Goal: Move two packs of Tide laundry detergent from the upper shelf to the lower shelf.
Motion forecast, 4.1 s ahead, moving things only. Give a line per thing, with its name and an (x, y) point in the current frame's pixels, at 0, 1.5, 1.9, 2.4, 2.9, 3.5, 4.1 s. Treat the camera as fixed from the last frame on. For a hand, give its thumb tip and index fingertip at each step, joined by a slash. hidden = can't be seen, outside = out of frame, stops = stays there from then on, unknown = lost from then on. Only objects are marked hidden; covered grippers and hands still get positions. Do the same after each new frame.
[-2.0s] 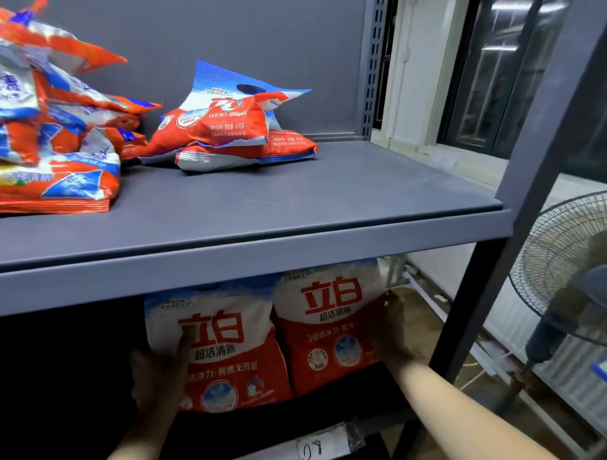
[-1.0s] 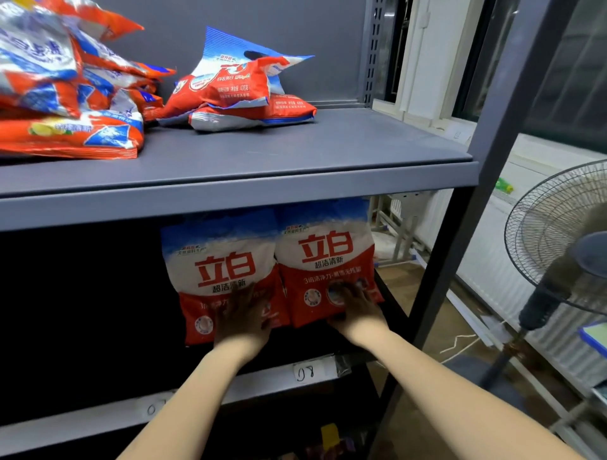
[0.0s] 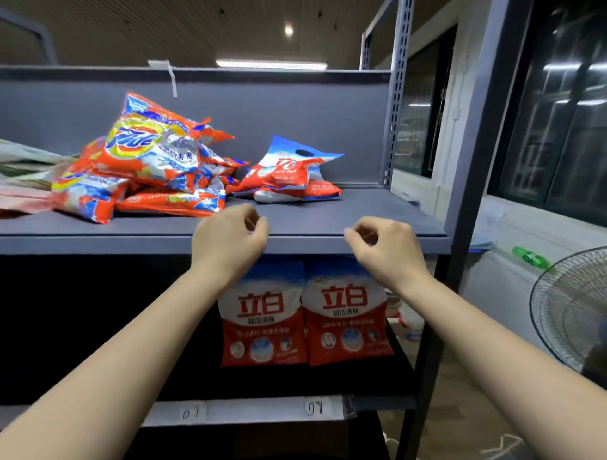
red, white and blue Liby detergent pack: (283, 171) (312, 181) (323, 171) (295, 154) (248, 247) (258, 328) (256, 334)
red, white and blue Liby detergent pack: (308, 193) (326, 213) (379, 203) (396, 159) (373, 234) (357, 323) (358, 334)
left hand: (261, 216)/(256, 228) (291, 169)/(282, 180) (298, 164)/(294, 173) (235, 146)/(243, 154) (181, 252)/(188, 260) (211, 327)/(214, 332) (233, 333)/(200, 352)
right hand: (347, 230)/(351, 244) (349, 194)/(342, 192) (359, 176)/(353, 181) (377, 166)/(375, 168) (406, 229)/(406, 249) (377, 310)/(381, 314) (365, 318)/(396, 321)

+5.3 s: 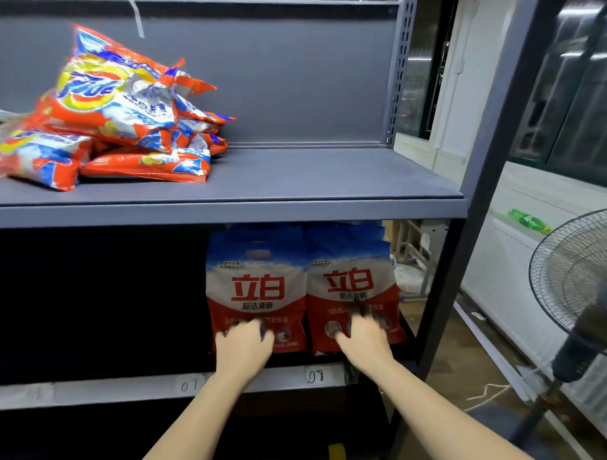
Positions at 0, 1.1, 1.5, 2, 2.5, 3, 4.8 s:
red, white and blue Liby detergent pack: (353, 294) (330, 303) stops
orange Tide detergent pack: (116, 97) (116, 97) (116, 97) (117, 94) (12, 93) (9, 92) outside
orange Tide detergent pack: (193, 85) (193, 85) (193, 85) (193, 85) (193, 85) (176, 83) (192, 108)
left hand: (266, 326)/(262, 336) (55, 176)/(58, 178) (35, 110)/(27, 99) (70, 71)/(82, 80) outside outside outside
right hand: (335, 327)/(348, 308) (215, 188)/(215, 189) (165, 137)/(175, 137) (173, 117)/(173, 117) (143, 86)/(174, 86) (132, 72)/(141, 61) (133, 73)/(135, 83)

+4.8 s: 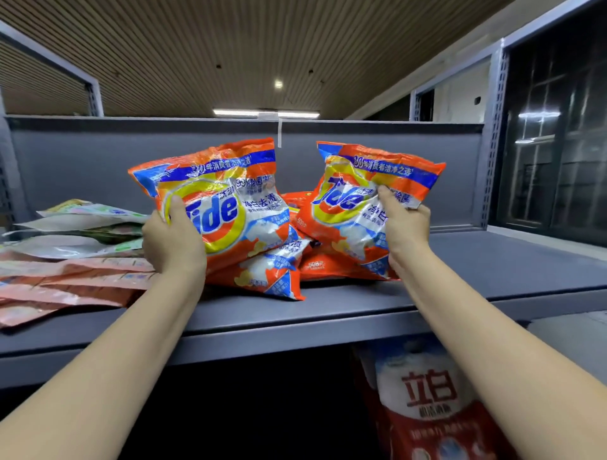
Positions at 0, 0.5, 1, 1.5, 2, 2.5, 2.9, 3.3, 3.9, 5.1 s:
orange Tide detergent pack: (220, 207) (234, 304) outside (217, 438) (235, 387) (237, 365) (239, 361) (240, 365) (247, 375) (247, 375)
orange Tide detergent pack: (365, 209) (375, 282) (388, 389) (327, 402) (306, 365) (300, 351) (301, 348) (300, 350) (310, 361) (310, 361)

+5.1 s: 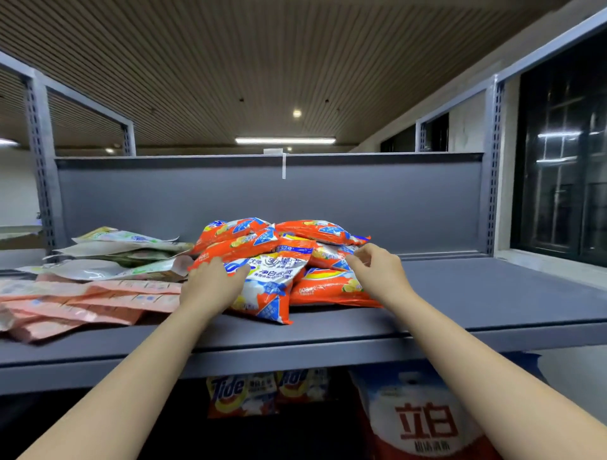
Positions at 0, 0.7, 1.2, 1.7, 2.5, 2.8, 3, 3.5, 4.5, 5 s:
orange Tide detergent pack: (261, 283) (260, 284) (254, 281) (244, 290) (229, 272) (191, 306) (193, 380) outside (235, 390) (236, 393)
orange Tide detergent pack: (318, 231) (311, 230) (347, 269) (350, 282) (369, 272) (393, 309) (381, 395) outside (304, 382) (306, 383)
left hand: (245, 264)/(219, 265) (256, 268)/(206, 258) (257, 269)/(203, 264) (229, 262)/(218, 267) (176, 268)/(186, 273) (101, 315)/(118, 312) (97, 377)/(124, 369) outside (206, 382)/(214, 382) (248, 423)/(239, 415)
right hand: (348, 255)/(352, 256) (337, 236)/(336, 222) (398, 298)/(396, 287) (369, 270)/(376, 276) (396, 265)/(400, 267) (429, 305)/(429, 309) (419, 371)/(418, 374) (380, 453)/(376, 451) (323, 372)/(321, 375) (312, 418)/(319, 393)

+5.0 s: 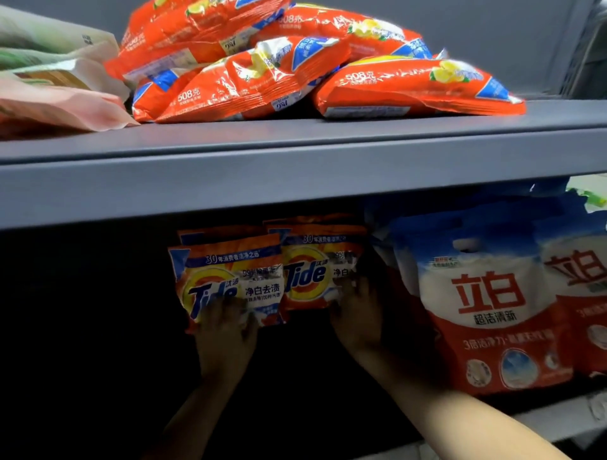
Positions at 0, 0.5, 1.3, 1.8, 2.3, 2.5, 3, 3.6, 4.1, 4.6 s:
orange Tide detergent pack: (321, 266) (320, 268) (348, 262) stops
orange Tide detergent pack: (175, 14) (175, 14) (175, 14) (175, 14) (175, 14) outside outside (266, 17) (260, 33) hidden
orange Tide detergent pack: (356, 33) (356, 33) (356, 33) (356, 33) (336, 33) (342, 36) (375, 2) outside outside outside
left hand: (252, 315)/(238, 307) (262, 322)/(259, 302) (392, 314)/(383, 319) outside outside outside outside outside outside/(194, 16) unknown
right hand: (332, 302)/(338, 276) (346, 315)/(339, 286) (510, 315)/(478, 301) outside/(508, 18) (390, 9)/(416, 46) (383, 18)/(402, 52) (406, 15)/outside outside outside outside

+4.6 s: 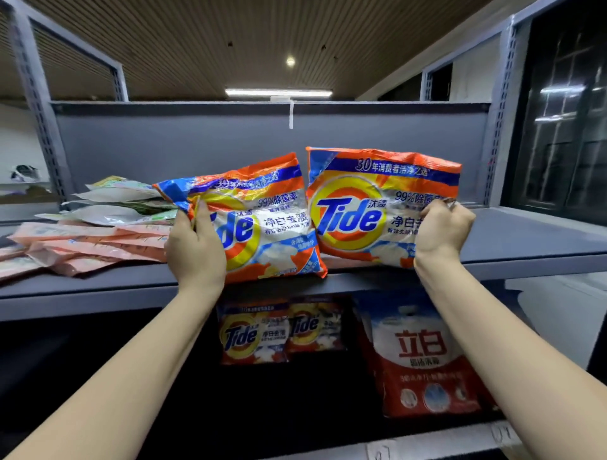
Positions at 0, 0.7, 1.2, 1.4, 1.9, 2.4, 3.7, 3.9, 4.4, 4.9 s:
orange Tide detergent pack: (249, 223) (247, 362) (236, 373) (235, 363) (251, 346) (251, 347) (255, 339) stops
orange Tide detergent pack: (381, 207) (379, 329) (335, 366) (325, 349) (315, 334) (316, 338) (320, 336) stops
left hand: (193, 200)/(201, 221) (199, 349)/(201, 355) (197, 364)/(197, 360) (208, 354)/(212, 350) (228, 331)/(232, 328) (273, 364)/(245, 355) (320, 351)/(313, 362) (324, 303)/(315, 324) (247, 194)/(238, 197) (228, 192)/(223, 200)
right hand: (428, 205)/(430, 211) (432, 299)/(435, 321) (371, 357)/(364, 351) (353, 345)/(347, 335) (344, 314)/(340, 313) (316, 359)/(328, 342) (345, 350)/(346, 353) (353, 315)/(356, 329) (346, 206)/(346, 219) (315, 207)/(317, 209)

